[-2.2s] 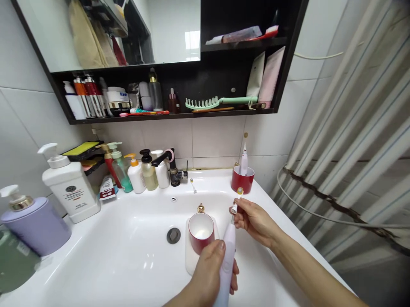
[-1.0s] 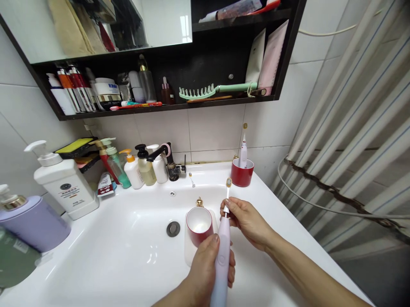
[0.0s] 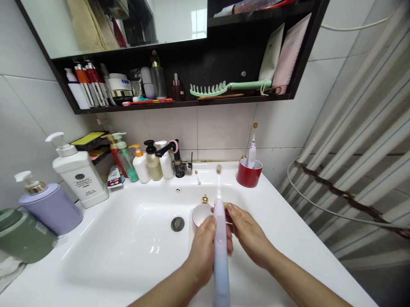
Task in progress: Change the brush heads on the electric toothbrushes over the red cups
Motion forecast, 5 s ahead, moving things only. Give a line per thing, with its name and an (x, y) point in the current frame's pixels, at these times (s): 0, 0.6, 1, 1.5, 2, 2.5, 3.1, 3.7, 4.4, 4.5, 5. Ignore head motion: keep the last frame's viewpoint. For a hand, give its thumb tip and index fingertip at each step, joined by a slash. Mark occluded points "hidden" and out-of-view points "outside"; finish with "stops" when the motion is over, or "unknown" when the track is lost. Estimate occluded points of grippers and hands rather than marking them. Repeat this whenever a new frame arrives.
pink and blue electric toothbrush: (221, 249) (202, 241) (202, 241) (205, 243) (208, 247) (208, 250) (215, 191) (222, 166) (223, 154) stops
white brush head with beige tip: (218, 181) (174, 185) (174, 184) (181, 186) (185, 188) (185, 188) (226, 144) (223, 138) (223, 131) stops
red cup with gold ornament: (201, 216) (201, 216) (201, 216) (201, 216) (201, 216) (201, 216) (207, 233) (220, 188) (225, 172) stops
left hand: (215, 217)/(226, 228) (185, 192)/(188, 195) (187, 193)/(189, 197) (189, 194)/(194, 196) (193, 196)/(198, 201) (194, 197)/(198, 203) (202, 230)/(204, 220) (215, 188)/(220, 190) (220, 171)/(225, 162) (219, 167)/(221, 157) (246, 159)/(217, 135)
right hand: (228, 205)/(216, 207) (203, 239)/(200, 246) (203, 240)/(198, 243) (203, 239)/(197, 240) (205, 236)/(200, 243) (204, 238)/(200, 246) (213, 185)/(212, 182) (217, 166)/(215, 171) (223, 151)/(224, 147) (226, 152)/(228, 145) (244, 159)/(253, 133)

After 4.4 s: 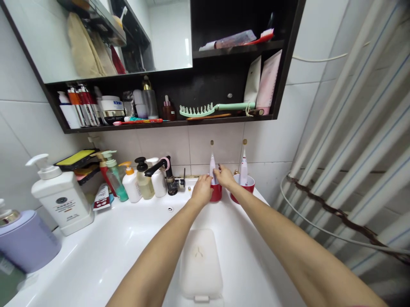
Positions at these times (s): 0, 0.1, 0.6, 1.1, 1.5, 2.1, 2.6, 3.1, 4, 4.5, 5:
red cup with gold ornament: (244, 188) (244, 188) (244, 188) (244, 188) (248, 201) (201, 275) (197, 258) stops
Hello Kitty electric toothbrush: (243, 172) (243, 172) (243, 172) (243, 172) (243, 172) (197, 227) (194, 243) (214, 287) (215, 287) (215, 298) (197, 260)
white brush head with yellow tip: (245, 148) (245, 148) (245, 148) (245, 148) (245, 148) (193, 188) (178, 180) (226, 206) (231, 212) (231, 214) (198, 197)
left hand: (211, 189)/(215, 180) (210, 186)/(212, 175) (228, 188)/(202, 158) (216, 175)/(232, 203) (219, 204)/(224, 220) (202, 227)/(200, 224) (189, 223)/(189, 219) (222, 255)/(228, 262) (221, 259)/(225, 274) (218, 258)/(229, 275) (185, 225)/(195, 234)
right hand: (214, 168)/(215, 164) (217, 169)/(218, 161) (228, 186)/(237, 157) (242, 178)/(241, 193) (248, 198)/(249, 198) (203, 275)/(205, 273) (209, 257)/(204, 246) (223, 229)/(216, 227) (226, 227)/(221, 230) (229, 225)/(224, 228) (196, 203)/(198, 203)

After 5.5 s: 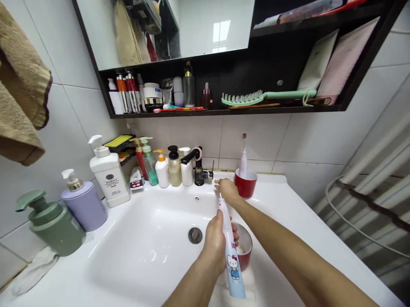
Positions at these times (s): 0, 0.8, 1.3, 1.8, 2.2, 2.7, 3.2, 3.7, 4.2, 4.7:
Hello Kitty electric toothbrush: (231, 247) (278, 293) (281, 294) (279, 295) (270, 279) (248, 261) (252, 268) (251, 262) (251, 266) (252, 268)
white brush head with clear cap: (236, 193) (290, 213) (290, 211) (284, 212) (250, 193) (211, 195) (215, 196) stops
left hand: (220, 210)/(230, 219) (275, 256)/(286, 275) (278, 259)/(287, 280) (272, 254)/(282, 272) (258, 238)/(268, 248) (218, 205)/(222, 206) (224, 207)/(227, 212) (224, 208)/(228, 210) (226, 209)/(229, 214) (226, 209)/(230, 215)

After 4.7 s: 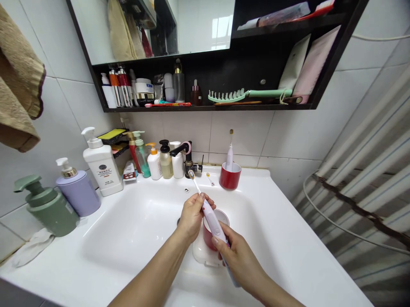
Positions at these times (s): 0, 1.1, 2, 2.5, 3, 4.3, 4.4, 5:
Hello Kitty electric toothbrush: (220, 240) (224, 248) (224, 247) (223, 251) (222, 253) (223, 254) (224, 254) (225, 246)
white brush head with clear cap: (195, 182) (205, 184) (204, 186) (200, 186) stops
left hand: (203, 192)/(208, 198) (209, 197)/(216, 202) (205, 195)/(212, 197) (204, 194)/(208, 201) (204, 194)/(209, 203) (207, 197)/(213, 202) stops
right hand: (215, 237)/(209, 222) (216, 231)/(216, 243) (217, 230)/(218, 245) (214, 235)/(216, 250) (214, 235)/(214, 249) (215, 235)/(215, 246) (216, 234)/(216, 248) (215, 232)/(213, 238)

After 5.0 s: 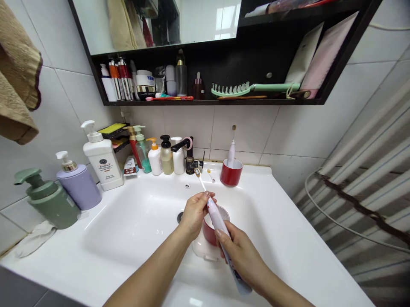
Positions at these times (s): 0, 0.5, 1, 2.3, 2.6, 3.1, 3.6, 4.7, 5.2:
Hello Kitty electric toothbrush: (225, 241) (225, 244) (225, 244) (223, 249) (224, 251) (227, 249) (225, 245) (226, 245) (226, 250)
right hand: (216, 227)/(214, 234) (218, 229)/(213, 236) (217, 230)/(213, 236) (217, 232)/(215, 244) (219, 229)/(210, 233) (224, 224)/(210, 230) (217, 229)/(218, 244) (216, 230)/(217, 243) (223, 225)/(214, 240)

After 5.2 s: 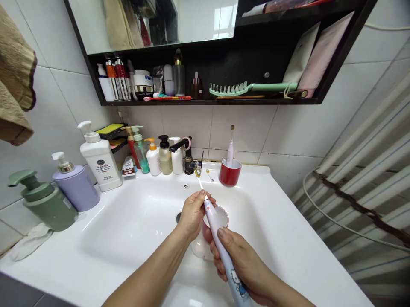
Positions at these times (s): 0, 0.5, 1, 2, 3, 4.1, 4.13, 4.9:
red cup with gold ornament: (215, 223) (215, 223) (215, 223) (215, 223) (215, 223) (215, 223) (215, 223) (232, 225)
Hello Kitty electric toothbrush: (224, 251) (224, 247) (223, 249) (245, 250) (245, 251) (235, 223) (235, 218) (236, 204)
white brush head with clear cap: (201, 182) (201, 182) (201, 182) (258, 188) (264, 187) (258, 169) (261, 165) (238, 169)
left hand: (205, 190)/(210, 198) (206, 191)/(212, 196) (208, 192)/(212, 200) (258, 253)/(253, 244) (256, 253)/(254, 247) (242, 228)/(236, 214) (236, 223)/(231, 210) (227, 227)/(229, 227)
right hand: (222, 226)/(212, 240) (217, 230)/(217, 245) (215, 232)/(215, 246) (254, 198)/(247, 208) (260, 198)/(253, 205) (249, 194)/(238, 192) (248, 191)/(238, 188) (234, 188)/(229, 189)

